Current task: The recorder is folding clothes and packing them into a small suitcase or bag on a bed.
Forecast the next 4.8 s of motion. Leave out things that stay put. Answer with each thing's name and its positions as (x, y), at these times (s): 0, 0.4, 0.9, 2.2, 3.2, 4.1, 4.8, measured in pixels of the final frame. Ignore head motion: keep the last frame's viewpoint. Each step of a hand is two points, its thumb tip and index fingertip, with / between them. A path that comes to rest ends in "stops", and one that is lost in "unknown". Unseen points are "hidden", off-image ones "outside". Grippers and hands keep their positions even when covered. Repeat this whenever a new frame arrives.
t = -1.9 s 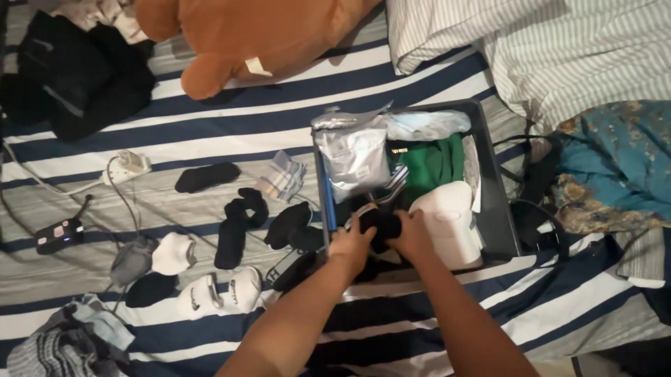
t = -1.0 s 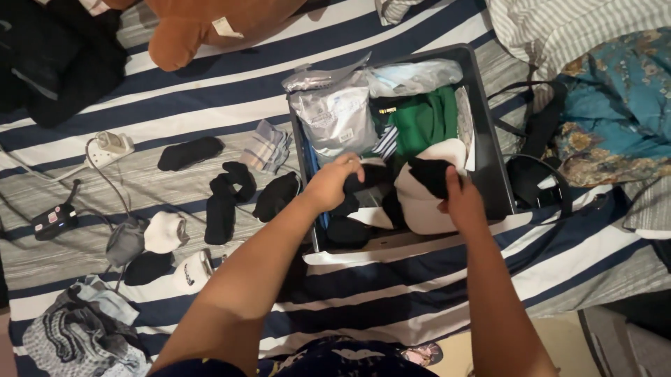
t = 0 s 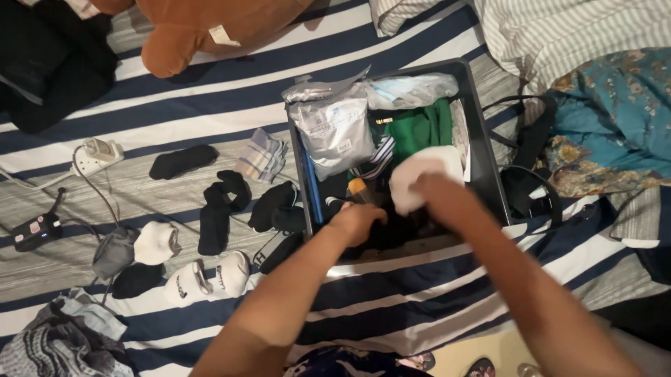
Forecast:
white baseball cap: (425, 176) (427, 143) (430, 135) (425, 136) (422, 182) stops
black sock bundle: (386, 230) (414, 208) hidden (409, 211) (361, 223) (363, 225) (370, 232)
left hand: (368, 229)/(384, 218) (401, 211)/(408, 202) (413, 206)/(410, 203) (412, 193)/(414, 191) (347, 221)/(344, 202) (343, 222)/(343, 206) (347, 225)/(347, 217)
right hand: (431, 201)/(412, 192) (470, 152)/(435, 140) (476, 148)/(442, 133) (474, 151)/(438, 137) (364, 244)/(364, 210) (367, 234)/(369, 209) (357, 223)/(351, 214)

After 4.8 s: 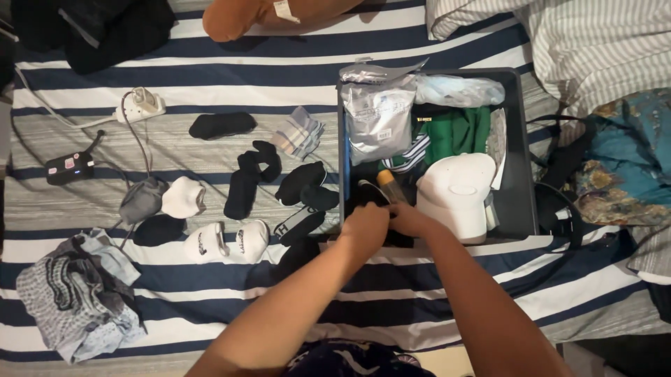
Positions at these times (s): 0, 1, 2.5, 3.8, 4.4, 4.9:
white socks with black logo: (206, 244) (206, 244) (225, 236) (432, 161) (424, 171) (399, 170)
white socks with black logo: (250, 241) (250, 241) (270, 230) (452, 135) (429, 157) (427, 153)
left hand: (378, 221)/(378, 214) (383, 221)/(379, 210) (217, 262)/(210, 220) (426, 177)/(432, 135) (415, 185)/(418, 161) (352, 188)/(357, 175)
right hand: (383, 223)/(377, 213) (390, 230)/(389, 199) (256, 267)/(238, 234) (449, 151)/(460, 115) (443, 171)/(442, 143) (395, 166)/(392, 154)

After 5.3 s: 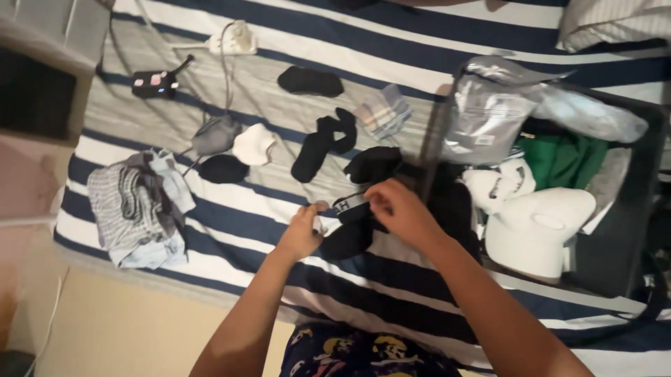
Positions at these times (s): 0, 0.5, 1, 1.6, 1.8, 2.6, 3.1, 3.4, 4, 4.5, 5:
black sock bundle: hidden hidden hidden (483, 149) (485, 150) (488, 161) (484, 190) stops
white socks with black logo: (482, 188) (482, 188) (482, 188) (482, 188) (482, 188) (482, 188) (521, 207) (511, 182) (508, 189) (516, 189) (520, 203)
black underwear with white striped band: (347, 241) (350, 244) (412, 173) (485, 212) (484, 213) (608, 218) (596, 226) (633, 229) (630, 257) (631, 246) (644, 277)
black underwear with grey lettered band: (352, 207) (352, 207) (352, 207) (352, 207) (352, 207) (352, 207) (352, 207) (352, 207) (352, 207) (352, 207) (394, 209)
left hand: (320, 233)/(319, 205) (348, 264)/(340, 222) (398, 169)/(389, 142) (479, 179)/(477, 173) (484, 188)/(483, 172) (495, 216)/(505, 161) (513, 217)/(535, 189) (524, 194)/(519, 182) (536, 215)/(560, 197) (537, 225)/(561, 203) (387, 221)/(380, 194)
right hand: (375, 209)/(370, 198) (365, 261)/(357, 230) (420, 192)/(443, 171) (489, 217)/(491, 190) (481, 225)/(490, 202) (625, 233)/(639, 227) (603, 235)/(621, 231) (640, 238)/(664, 238) (627, 265)/(664, 253) (609, 261)/(619, 230) (527, 236)/(524, 228)

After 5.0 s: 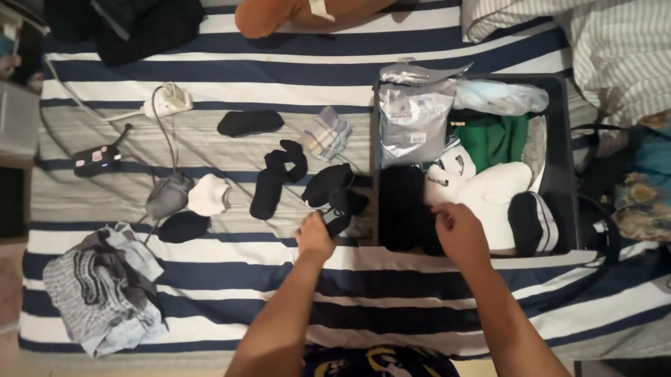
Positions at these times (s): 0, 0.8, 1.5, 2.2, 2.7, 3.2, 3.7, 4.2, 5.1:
black underwear with white striped band: (532, 223) (530, 219) (526, 208) (528, 222) stops
black underwear with grey lettered band: (333, 220) (488, 197) (502, 207) (500, 219) stops
black underwear with pale blue band: (327, 184) (327, 184) (327, 184) (329, 178) (327, 156) (468, 216) (473, 214) (466, 221) (466, 221)
dark green rolled garment: (349, 201) (349, 201) (349, 201) (349, 201) (349, 201) (349, 201) (349, 201) (335, 211) (456, 214)
left hand: (329, 233)/(316, 209) (512, 214)/(465, 199) (505, 224)/(473, 191) (329, 196)/(311, 167) (324, 174)/(315, 162) (468, 237)/(460, 210) (457, 225)/(460, 212) (330, 223)/(328, 195) (447, 242)/(444, 208)
right hand: (440, 214)/(437, 207) (537, 228)/(544, 202) (517, 229)/(530, 203) (395, 218)/(389, 209) (419, 201)/(414, 188) (469, 233)/(481, 202) (475, 235)/(482, 202) (381, 210)/(373, 198) (450, 225)/(461, 198)

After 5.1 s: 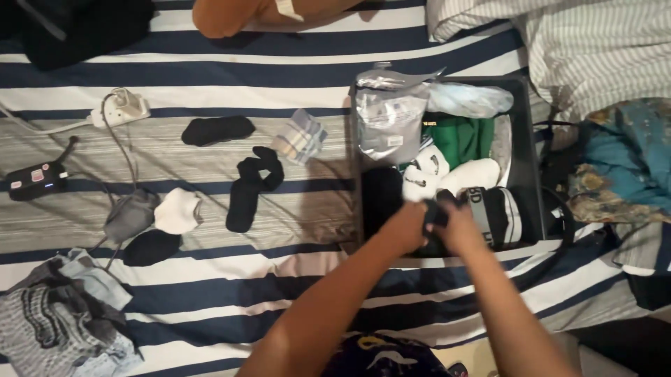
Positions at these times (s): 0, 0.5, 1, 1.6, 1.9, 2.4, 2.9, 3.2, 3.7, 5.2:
dark green rolled garment: (436, 214) (433, 215) (453, 200) (490, 161) stops
black rolled socks: (242, 205) (242, 205) (242, 205) (242, 205) (242, 205) (236, 195) (321, 184) (455, 172) (462, 153) hidden
plain white sock bundle: (177, 212) (177, 212) (177, 212) (177, 212) (177, 212) (177, 212) (177, 212) (177, 212) (177, 212) (158, 204)
left hand: (429, 242)/(425, 208) (440, 246)/(416, 203) (449, 215)/(437, 186) (492, 199)/(486, 171) (410, 167)/(416, 158) (251, 211)/(217, 194) (334, 195)/(309, 182) (442, 184)/(443, 152) (470, 163)/(441, 156) (165, 221)/(135, 188)
right hand: (431, 225)/(440, 198) (437, 236)/(442, 205) (456, 213)/(470, 190) (505, 177)/(500, 162) (490, 162)/(499, 156) (311, 189)/(305, 174) (340, 193)/(345, 163) (456, 189)/(477, 151) (496, 198)/(490, 183) (266, 180)/(249, 158)

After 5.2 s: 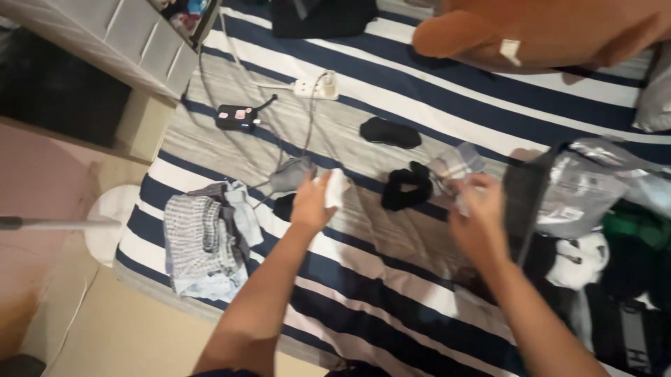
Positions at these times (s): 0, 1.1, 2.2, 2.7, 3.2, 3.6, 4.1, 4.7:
plain white sock bundle: (333, 188) (598, 226) (544, 234) stops
grey sock bundle: (290, 175) (290, 175) (301, 172) (303, 171) (413, 192) (581, 256) (576, 297) hidden
left hand: (333, 205)/(326, 170) (598, 259)/(607, 236) (300, 191)/(290, 159) (296, 190)/(282, 168) (407, 212)/(420, 175) (604, 274)/(650, 247) (597, 305)/(621, 295) (514, 289)/(508, 287)
right hand: (459, 209)/(455, 185) (587, 262)/(617, 232) (377, 198)/(356, 181) (364, 214)/(341, 193) (421, 207)/(421, 171) (624, 266)/(626, 247) (603, 314)/(607, 298) (517, 313)/(526, 299)

